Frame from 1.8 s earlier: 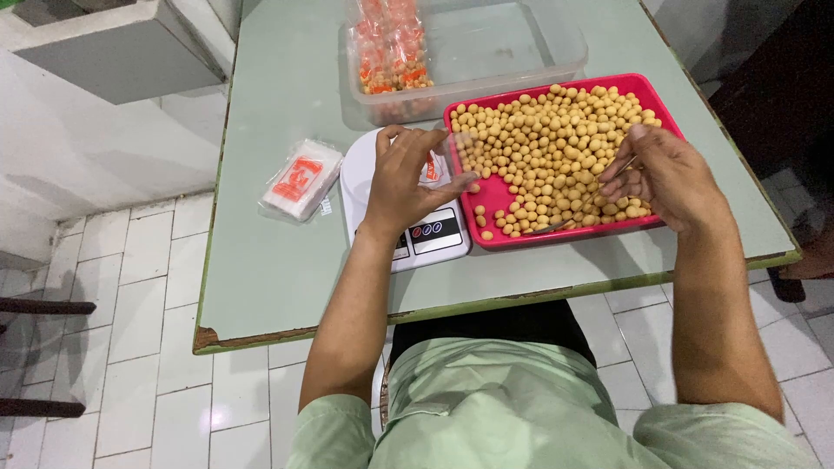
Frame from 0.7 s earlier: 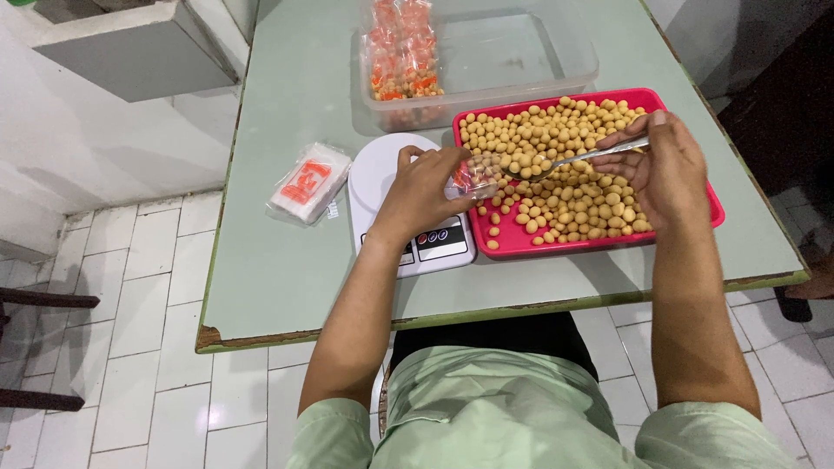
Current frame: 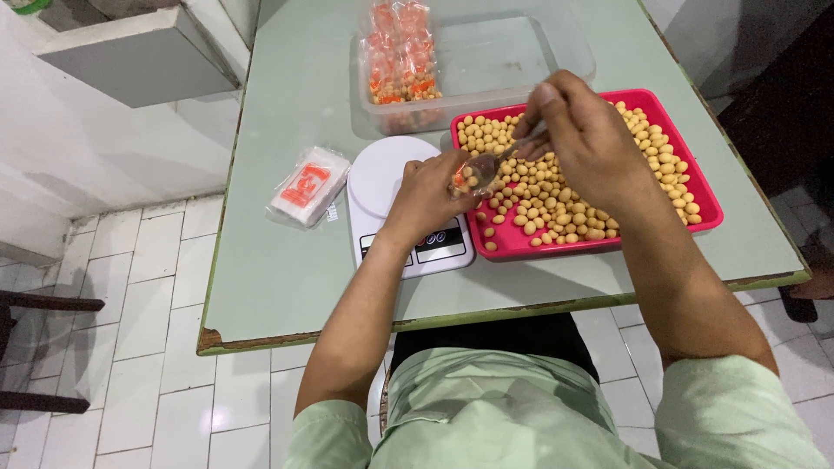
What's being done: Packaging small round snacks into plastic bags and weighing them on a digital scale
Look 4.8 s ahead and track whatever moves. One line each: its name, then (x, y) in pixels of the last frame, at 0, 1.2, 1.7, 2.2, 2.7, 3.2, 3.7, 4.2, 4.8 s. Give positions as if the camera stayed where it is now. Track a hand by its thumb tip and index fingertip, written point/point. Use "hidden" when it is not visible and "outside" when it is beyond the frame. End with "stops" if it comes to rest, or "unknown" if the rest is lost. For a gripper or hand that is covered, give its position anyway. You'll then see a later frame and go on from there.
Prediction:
metal spoon: (511, 151) (526, 172) (569, 148) (554, 142) (528, 108) (540, 221) (540, 175) (580, 141) (497, 145)
small clear bag with orange print, for snacks: (469, 177) (449, 160) (460, 163) (465, 166) (456, 161) (447, 155) (448, 157) (460, 165) (464, 168)
left hand: (478, 202)/(468, 164) (475, 173)/(453, 138) (480, 178)/(458, 147) (479, 186)/(465, 162) (479, 178)/(460, 152) (472, 165)/(451, 137) (478, 171)/(454, 140) (480, 181)/(465, 154) (489, 188)/(476, 156)
right hand: (542, 89)/(528, 116) (581, 137)/(570, 150) (649, 111)/(634, 133) (625, 86)/(609, 113) (595, 71)/(569, 88) (593, 159)/(580, 188) (597, 143)/(580, 160) (678, 95)/(652, 121) (513, 97)/(508, 121)

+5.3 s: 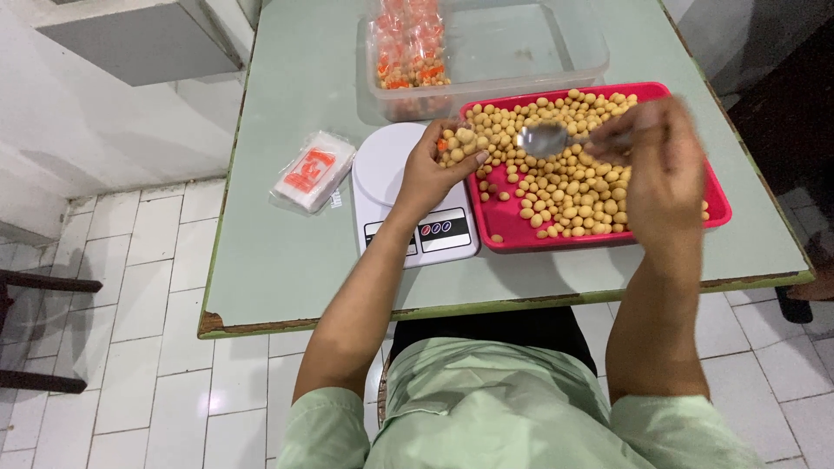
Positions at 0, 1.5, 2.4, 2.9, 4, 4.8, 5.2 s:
metal spoon: (582, 137) (516, 239) stops
small clear bag with orange print, for snacks: (461, 143) (499, 156) (404, 139) (385, 150) (393, 179) stops
left hand: (484, 157)/(466, 134) (397, 122)/(408, 105) (429, 153)/(415, 124) (385, 146)/(381, 140) (283, 129)/(325, 122) (269, 137)/(318, 126) (270, 138)/(321, 126)
right hand: (651, 108)/(620, 125) (489, 117)/(470, 117) (408, 130)/(417, 81) (380, 121)/(380, 119) (406, 139)/(415, 132) (412, 125)/(414, 128) (411, 129)/(414, 130)

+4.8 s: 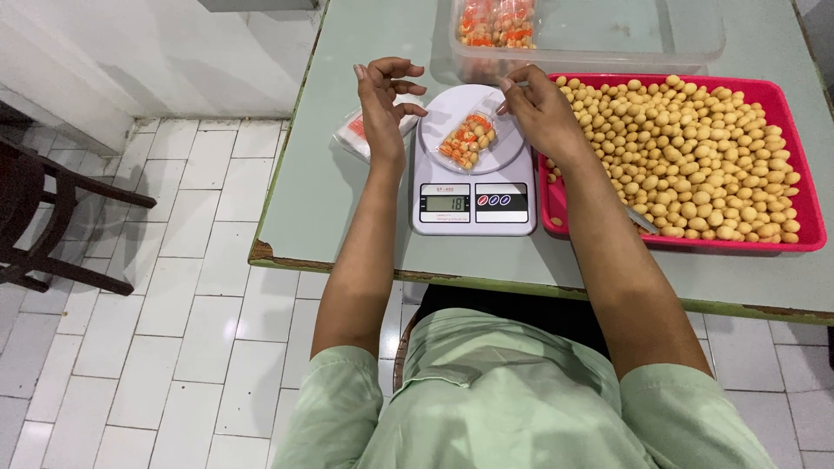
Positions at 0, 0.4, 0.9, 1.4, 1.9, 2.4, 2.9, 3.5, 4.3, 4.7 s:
small clear bag with orange print, for snacks: (469, 138) (469, 138) (469, 138) (474, 129) (547, 155) (615, 168) (631, 162) (624, 158) (620, 170) (619, 168)
left hand: (359, 69)/(407, 66) (360, 70)/(410, 67) (362, 70)/(410, 67) (432, 94)/(434, 75) (552, 184)/(554, 140) (620, 196)/(635, 154) (630, 190)/(641, 153) (631, 176)/(630, 158) (631, 202)/(633, 166) (636, 190)/(640, 148)
right hand: (503, 82)/(502, 86) (502, 85)/(501, 88) (502, 85)/(501, 90) (499, 93)/(510, 72) (574, 123)/(600, 87) (612, 167)/(615, 145) (630, 155)/(624, 148) (686, 114)/(634, 127) (636, 134)/(623, 145) (665, 134)/(635, 126)

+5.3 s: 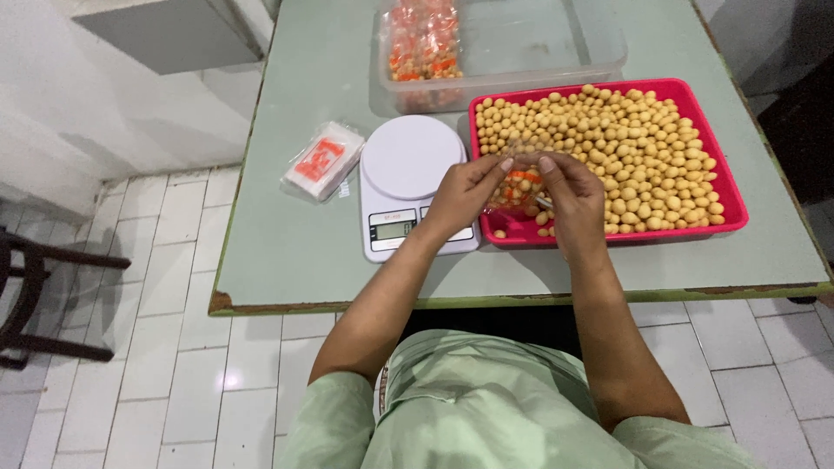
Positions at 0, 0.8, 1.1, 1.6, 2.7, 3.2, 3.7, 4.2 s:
small clear bag with orange print, for snacks: (519, 185) (401, 142) (409, 157) (413, 160) (413, 160) (413, 160) (416, 159) (437, 142)
left hand: (513, 163)/(523, 171) (263, 114)/(309, 108) (256, 122)/(300, 114) (274, 126)/(315, 122) (277, 128)/(319, 123) (276, 128)/(318, 122) (276, 128)/(319, 122) (457, 183)/(428, 120)
right hand: (543, 157)/(530, 154) (410, 115)/(420, 117) (422, 130)/(436, 116) (434, 121)/(443, 115) (437, 125)/(446, 120) (441, 126)/(450, 121) (446, 135)/(451, 122) (446, 122)/(449, 84)

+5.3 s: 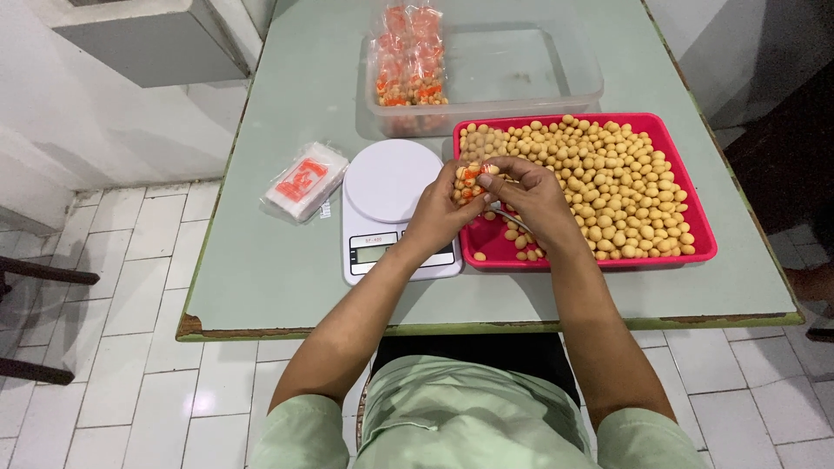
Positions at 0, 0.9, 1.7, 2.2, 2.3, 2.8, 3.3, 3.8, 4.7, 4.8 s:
small clear bag with orange print, for snacks: (473, 180) (477, 190) (435, 169) (392, 187) (389, 188) (390, 186) (390, 186) (384, 178) (418, 81) (418, 83)
left hand: (494, 201)/(477, 170) (491, 217)/(486, 181) (336, 132)/(337, 130) (276, 139)/(294, 143) (272, 140)/(293, 145) (269, 140)/(296, 145) (268, 142)/(297, 145) (310, 141)/(322, 145) (334, 147)/(348, 144) (333, 147)/(349, 144)
right hand: (483, 179)/(482, 166) (512, 154)/(497, 164) (434, 145)/(445, 150) (402, 146)/(412, 140) (404, 147)/(415, 140) (413, 151)/(416, 141) (413, 153)/(416, 142) (400, 141)/(404, 126) (435, 61)/(434, 47) (436, 68)/(434, 57)

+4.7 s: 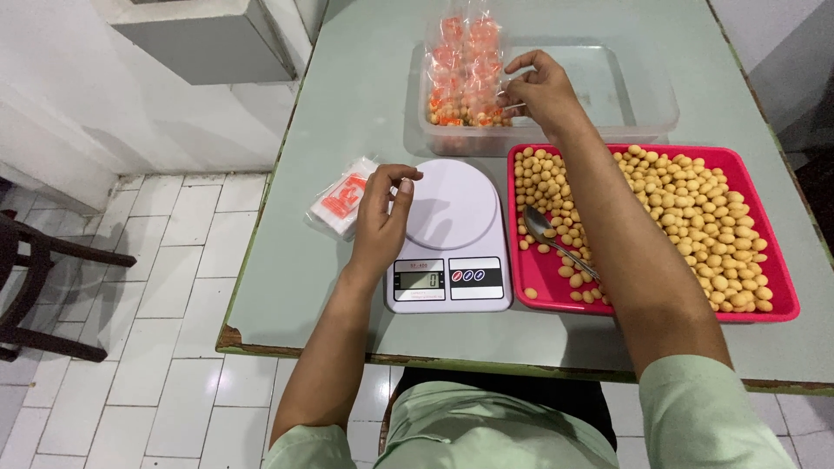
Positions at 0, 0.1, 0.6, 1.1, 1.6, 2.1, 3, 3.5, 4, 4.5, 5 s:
pack of empty plastic bags: (345, 197) (345, 197) (345, 197) (345, 197) (345, 197) (360, 187) (356, 161) (355, 180) (357, 191) stops
small clear bag with orange print: hidden hidden hidden hidden hidden hidden (384, 110) (474, 213) (520, 219) (505, 233) (505, 230)
left hand: (404, 181)/(417, 176) (403, 181)/(418, 177) (402, 182)/(416, 176) (398, 181)/(413, 176) (354, 166)/(349, 158) (371, 212)/(343, 171) (364, 203)/(332, 149) (384, 185)/(351, 145) (525, 202)/(523, 196) (517, 220)/(511, 214) (513, 219)/(508, 207)
right hand: (507, 85)/(507, 71) (506, 92)/(506, 81) (494, 115)/(498, 115) (489, 113)/(491, 111) (482, 127)/(478, 100) (406, 165)/(404, 160) (409, 75)/(407, 79) (514, 171)/(506, 180) (554, 205)/(573, 179) (542, 201)/(545, 205) (548, 199)/(557, 205)

